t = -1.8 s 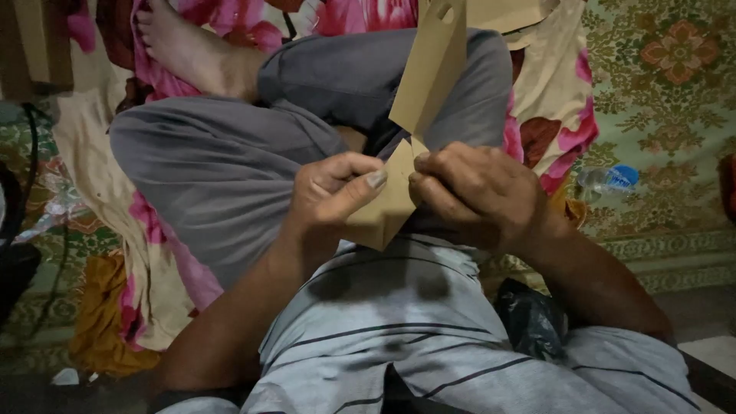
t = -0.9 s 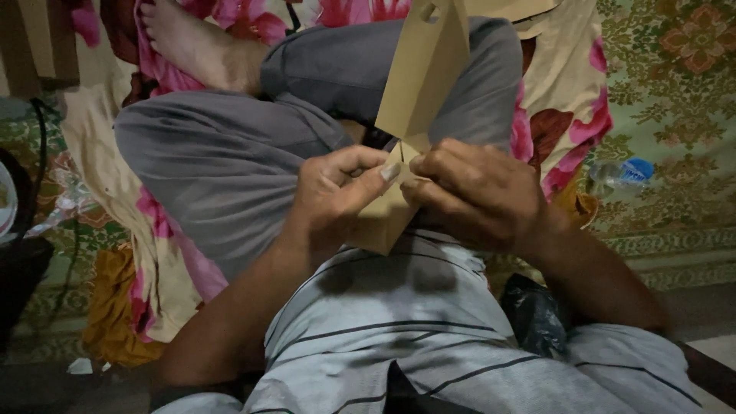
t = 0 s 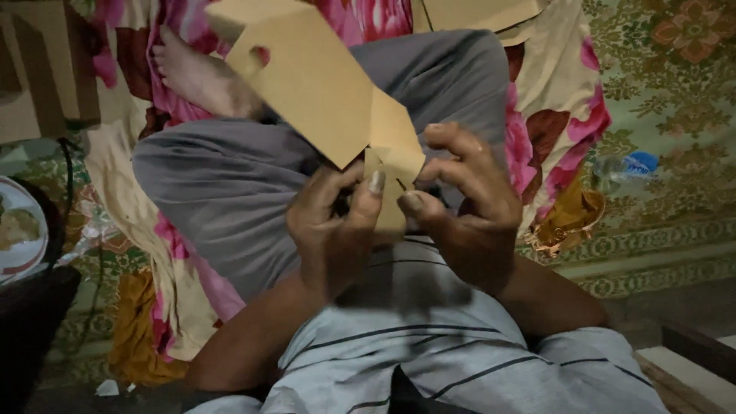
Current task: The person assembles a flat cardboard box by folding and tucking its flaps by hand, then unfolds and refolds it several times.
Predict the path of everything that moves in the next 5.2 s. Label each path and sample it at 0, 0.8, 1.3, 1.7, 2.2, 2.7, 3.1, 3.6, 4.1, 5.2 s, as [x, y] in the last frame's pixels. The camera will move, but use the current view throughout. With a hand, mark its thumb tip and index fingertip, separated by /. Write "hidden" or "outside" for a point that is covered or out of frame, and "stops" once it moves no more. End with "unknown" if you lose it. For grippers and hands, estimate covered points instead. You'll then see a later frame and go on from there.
brown cardboard food box: [366, 133] [361, 149] [365, 146] [359, 145] [346, 161] [339, 163] [337, 164] [332, 163] stops
left hand: [371, 188]/[368, 173] [369, 192]/[374, 194] [377, 200]/[378, 193] [380, 199]/[380, 189] [373, 195]/[359, 168] [370, 202]/[352, 173] [370, 200]/[355, 169] [352, 211]/[371, 184] [381, 204]/[373, 188] [377, 209]/[361, 182]
right hand: [408, 199]/[422, 181] [415, 178]/[412, 174] [411, 179]/[420, 182] [410, 183]/[417, 182] [401, 183]/[410, 184] [414, 175]/[429, 150] [406, 174]/[407, 148] [389, 185]/[395, 150] [385, 181]/[390, 152] [412, 172]/[403, 162]

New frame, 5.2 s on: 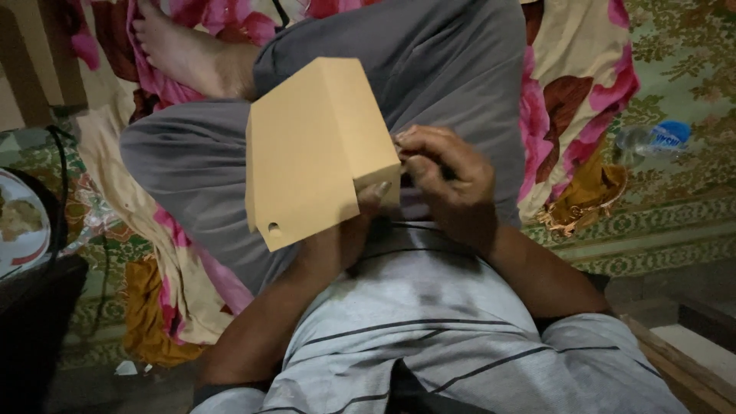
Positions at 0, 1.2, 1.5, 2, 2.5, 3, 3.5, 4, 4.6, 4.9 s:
brown cardboard food box: [321, 149] [385, 124] [373, 117] [357, 108] [357, 106] [359, 104] [355, 101] stops
left hand: [377, 193]/[359, 165] [329, 171]/[327, 165] [318, 160]/[321, 162] [313, 152]/[314, 161] [317, 148]/[314, 163] [316, 149]/[317, 160] [308, 146]/[314, 165] stops
right hand: [411, 155]/[401, 143] [487, 66]/[457, 64] [509, 75]/[470, 67] [512, 77]/[459, 83] [458, 93]/[442, 89] [437, 104]/[437, 108] [437, 108]/[438, 110] [438, 113]/[435, 108] [441, 117]/[436, 104] [444, 120]/[439, 98]

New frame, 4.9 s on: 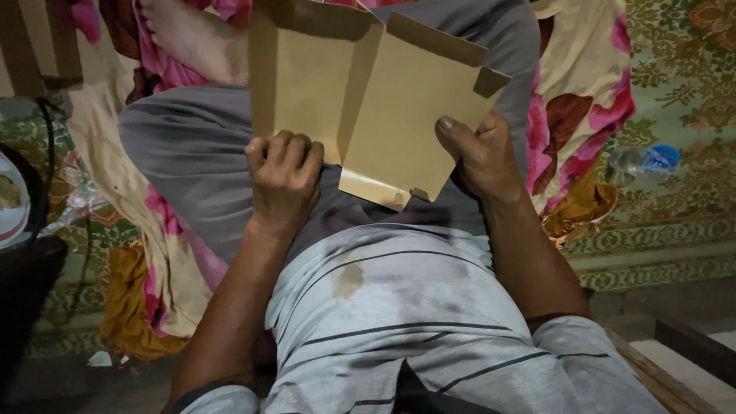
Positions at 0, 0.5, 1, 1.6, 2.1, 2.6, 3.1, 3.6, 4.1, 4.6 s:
brown cardboard food box: [366, 98] [384, 89] [349, 170] [336, 163] [344, 176] [333, 175] [337, 174] [332, 179] stops
left hand: [313, 136]/[317, 156] [307, 167]/[326, 160] [258, 140]/[291, 140] [251, 134]/[289, 140] [292, 150]/[334, 166] [317, 165]/[352, 181] [326, 187]/[341, 207] [319, 194]/[337, 206] [323, 199]/[340, 212] [309, 195]/[328, 194]
right hand: [450, 126]/[447, 105] [457, 133]/[485, 125] [413, 222]/[425, 194] [456, 211]/[422, 180] [413, 210]/[381, 155] [372, 211]/[361, 175] [361, 178]/[375, 171] [359, 176]/[376, 176] [358, 185]/[368, 182] [357, 182]/[371, 180]

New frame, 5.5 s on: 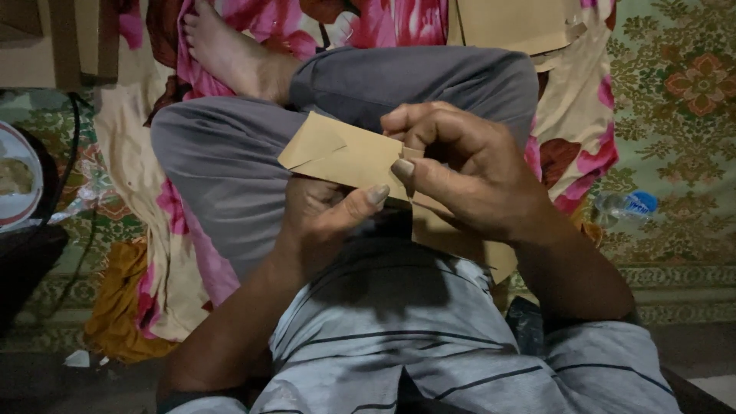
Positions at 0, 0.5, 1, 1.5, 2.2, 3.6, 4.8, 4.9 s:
brown cardboard food box: [379, 173] [378, 170] [375, 172] [376, 183] [378, 180] [383, 183] [369, 197] [366, 197]
left hand: [375, 194]/[383, 184] [363, 193]/[379, 188] [361, 194]/[373, 187] [372, 216]/[377, 190] [354, 199]/[369, 225] [366, 184]/[367, 191] [351, 192]/[356, 179] [345, 182]/[347, 166]
right hand: [403, 173]/[411, 172] [407, 171]/[415, 176] [400, 172]/[415, 175] [400, 185]/[412, 185] [401, 194]/[412, 187] [396, 178]/[401, 160] [396, 187]/[385, 170] [404, 182]/[392, 167]

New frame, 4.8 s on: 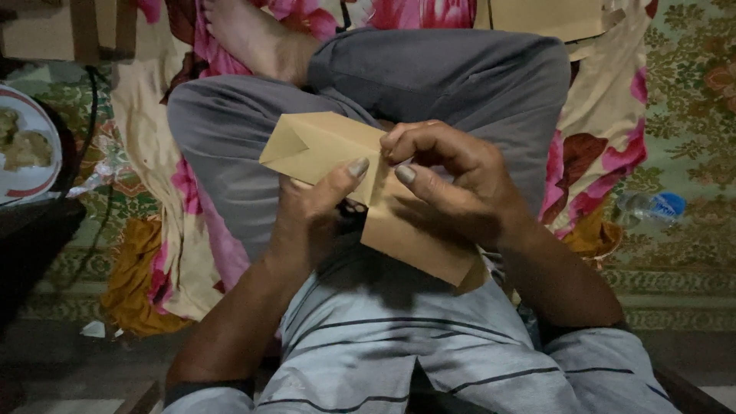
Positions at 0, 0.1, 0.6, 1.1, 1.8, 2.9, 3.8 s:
brown cardboard food box: [377, 190] [374, 189] [334, 170] [325, 131] [417, 126] [405, 125] [417, 114]
left hand: [359, 183]/[364, 170] [353, 173]/[355, 155] [291, 162]/[293, 156] [320, 185]/[291, 121] [377, 167]/[382, 163] [346, 168]/[357, 157] [349, 123]/[347, 90]
right hand: [406, 180]/[395, 162] [415, 176]/[402, 160] [448, 118]/[445, 111] [446, 119]/[441, 115] [557, 94]/[536, 85] [452, 66]/[447, 43] [490, 55]/[481, 38]

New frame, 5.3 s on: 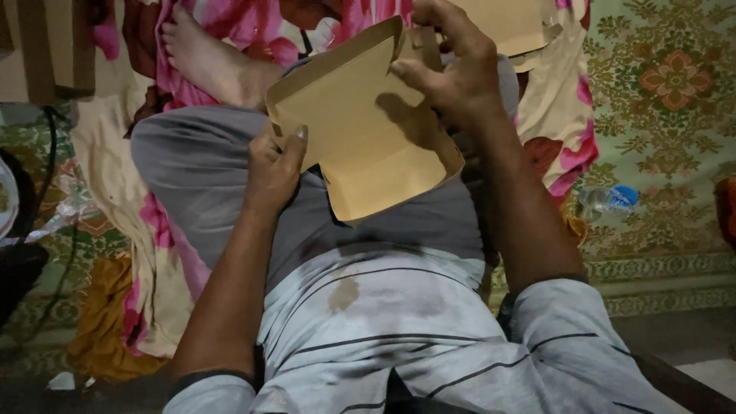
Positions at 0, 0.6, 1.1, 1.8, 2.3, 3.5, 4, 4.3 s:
brown cardboard food box: [366, 129] [366, 128] [362, 124] [364, 126] [357, 125] [356, 118] [355, 119] [361, 128]
left hand: [300, 135]/[304, 137] [300, 136]/[305, 137] [300, 135]/[303, 143] [309, 126]/[268, 90] [276, 88]/[280, 104] [259, 86]/[270, 93] [254, 87]/[270, 91] [227, 100]/[246, 79]
right hand: [400, 72]/[413, 12] [429, 19]/[419, 22] [422, 22]/[412, 12] [412, 22]/[406, 23] [408, 22]/[408, 36] [411, 54]/[404, 34] [422, 47]/[412, 34] [412, 70]/[411, 51]

